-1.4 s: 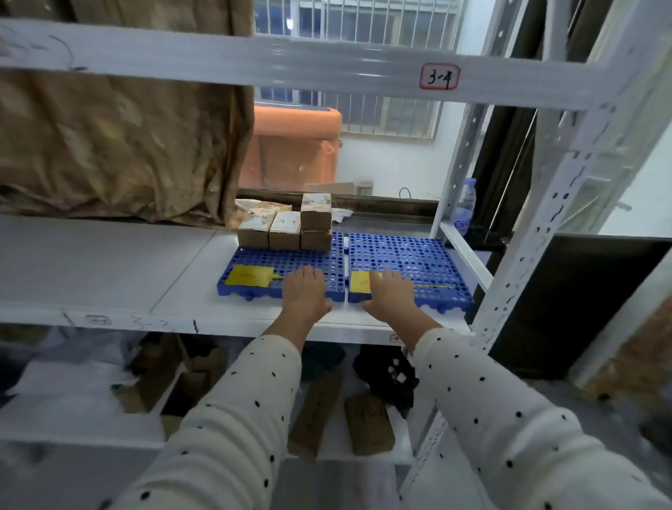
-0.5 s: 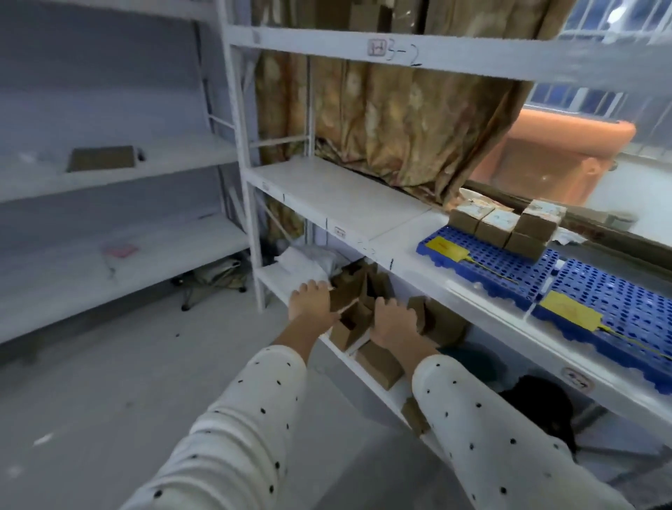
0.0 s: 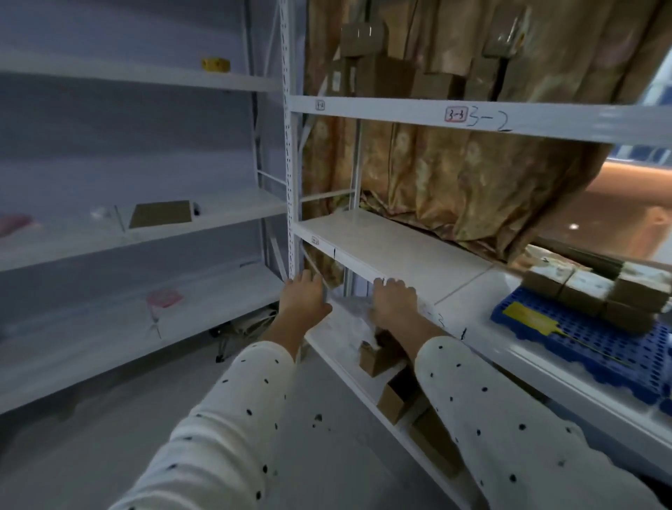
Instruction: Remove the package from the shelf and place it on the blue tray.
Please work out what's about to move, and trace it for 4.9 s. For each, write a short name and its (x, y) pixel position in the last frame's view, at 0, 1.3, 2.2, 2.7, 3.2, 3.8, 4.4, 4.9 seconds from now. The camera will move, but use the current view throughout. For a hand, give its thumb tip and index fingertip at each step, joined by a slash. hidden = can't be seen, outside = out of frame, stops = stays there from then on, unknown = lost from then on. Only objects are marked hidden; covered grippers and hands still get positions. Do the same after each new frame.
small cardboard box with worn white label: (438, 86) (438, 86) (438, 86) (432, 83) (416, 44) (351, 270) (334, 405) (465, 476)
left hand: (329, 302)/(317, 279) (386, 83)/(376, 74) (421, 66)/(424, 72) (429, 68)/(439, 74) (411, 50)/(425, 38) (317, 282)/(385, 244) (299, 409)/(367, 386) (426, 488)/(502, 456)
right hand: (370, 305)/(378, 285) (422, 69)/(439, 59) (455, 60)/(471, 71) (439, 64)/(453, 74) (425, 42)/(418, 49) (320, 298)/(328, 309) (280, 436)/(287, 461) outside

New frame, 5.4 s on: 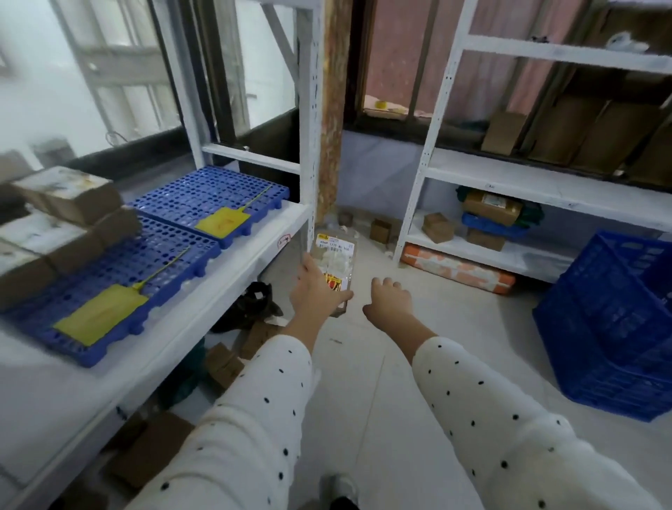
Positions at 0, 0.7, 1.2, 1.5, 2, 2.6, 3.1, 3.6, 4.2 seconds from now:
small cardboard box with worn white label: (332, 270) (151, 162) (6, 186) (9, 205) (19, 212) (32, 204) (26, 206) stops
left hand: (352, 289)/(304, 249) (189, 172)/(104, 151) (59, 182)/outside (49, 191)/outside (58, 195)/outside (55, 186)/outside (143, 179)/(86, 152) (231, 190)/(182, 168) (304, 278)/(234, 264)
right hand: (367, 301)/(375, 285) (204, 197)/(203, 181) (95, 172)/(95, 158) (70, 176)/(74, 163) (76, 175)/(87, 165) (106, 169)/(116, 165) (172, 171)/(165, 141) (258, 192)/(236, 151) (319, 253)/(279, 210)

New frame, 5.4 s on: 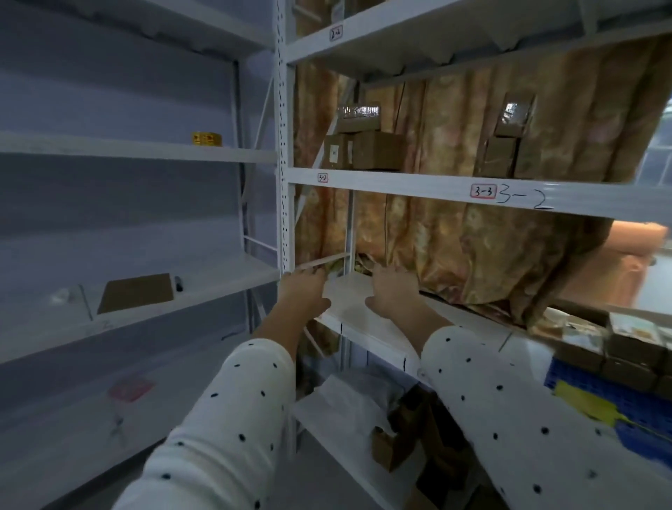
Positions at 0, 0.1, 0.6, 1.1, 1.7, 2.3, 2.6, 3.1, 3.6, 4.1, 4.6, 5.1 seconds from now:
small cardboard box marked 4-4: (514, 116) (514, 116) (514, 116) (514, 116) (507, 118) (463, 113) (435, 122) (444, 130) (438, 132) (439, 115) (443, 165) (451, 473)
left hand: (329, 296)/(322, 273) (331, 267)/(324, 249) (364, 184)/(358, 166) (389, 158)/(384, 153) (467, 133)/(466, 125) (457, 85)/(471, 106) (433, 119)/(438, 118) (445, 134)/(452, 122) (446, 142)/(439, 111) (452, 132)/(443, 97) (443, 201)/(474, 138) (418, 503)/(488, 445)
right hand: (368, 294)/(379, 269) (372, 260)/(383, 243) (398, 178)/(406, 163) (417, 157)/(435, 147) (494, 114)/(546, 86) (465, 130)/(469, 96) (436, 110)/(460, 99) (446, 126)/(466, 129) (440, 132)/(458, 133) (457, 115)/(456, 127) (496, 233)/(523, 230) outside

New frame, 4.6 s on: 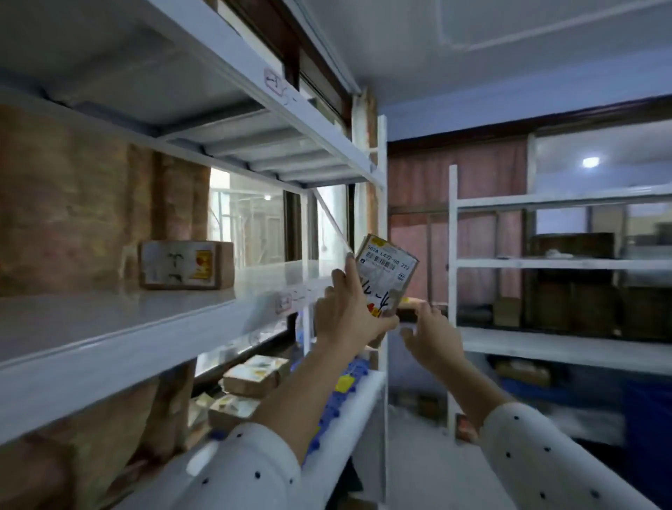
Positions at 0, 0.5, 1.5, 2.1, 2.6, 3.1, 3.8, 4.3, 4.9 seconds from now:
small cardboard box marked 4-4: (382, 282) (476, 496) (417, 398) (342, 338) (289, 341) (242, 379) (238, 388) stops
left hand: (399, 316)/(348, 251) outside/(439, 467) (434, 409)/(395, 386) (354, 347)/(323, 330) (300, 349)/(267, 337) (256, 378)/(211, 380) (245, 376)/(210, 391) (275, 352)/(255, 346) (342, 320)/(328, 316)
right hand: (402, 324)/(415, 313) outside (439, 412)/(444, 397) (354, 361)/(354, 351) (303, 359)/(298, 347) (266, 366)/(261, 358) (263, 370)/(260, 365) (287, 342)/(281, 338) (352, 317)/(345, 312)

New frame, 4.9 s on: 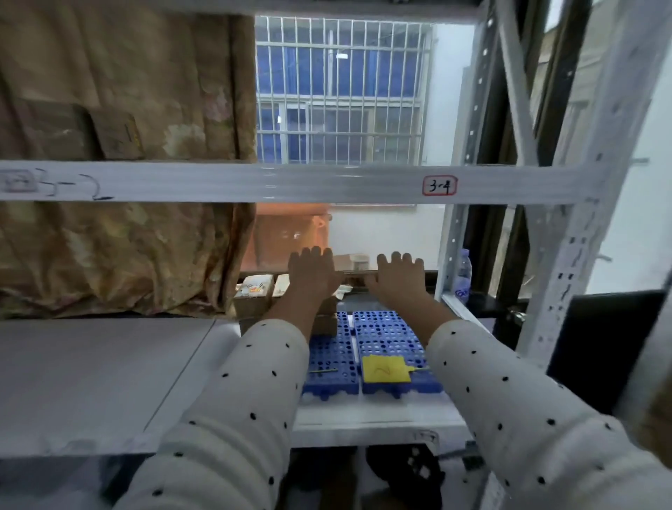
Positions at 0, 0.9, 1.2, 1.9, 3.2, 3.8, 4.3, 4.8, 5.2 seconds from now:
small cardboard box marked 2-3: (55, 130) (55, 130) (55, 130) (55, 130) (39, 128) (17, 110) (21, 114) outside outside
left hand: (338, 267)/(324, 251) (296, 376)/(260, 329) (36, 453)/outside outside outside outside (8, 140)/outside outside outside
right hand: (371, 272)/(384, 261) (368, 334)/(382, 291) (158, 397)/(202, 332) outside (4, 112)/(56, 85) outside/(39, 72) (16, 77)/(36, 84) (27, 84)/(46, 96) (33, 84)/(51, 94)

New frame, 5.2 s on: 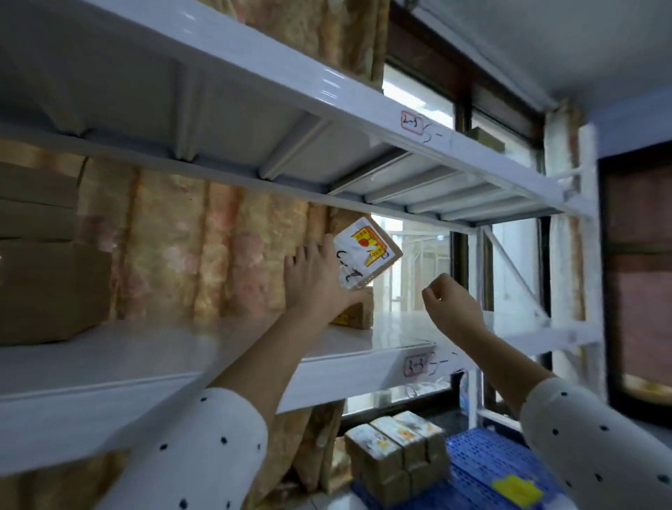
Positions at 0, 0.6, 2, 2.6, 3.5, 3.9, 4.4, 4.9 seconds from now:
small cardboard box marked 2-3: (359, 256) outside outside (550, 451) (466, 437) (454, 440) (458, 432) (483, 427)
left hand: (370, 285)/(329, 234) outside/(635, 439) outside/(595, 499) (575, 461)/(528, 447) (482, 437)/(451, 437) (468, 437)/(439, 438) (467, 423)/(439, 418) (493, 432)/(469, 414)
right hand: (426, 286)/(430, 292) outside outside (582, 474)/(577, 464) (499, 443)/(496, 439) (487, 444)/(486, 444) (479, 427)/(472, 421) (499, 426)/(489, 412)

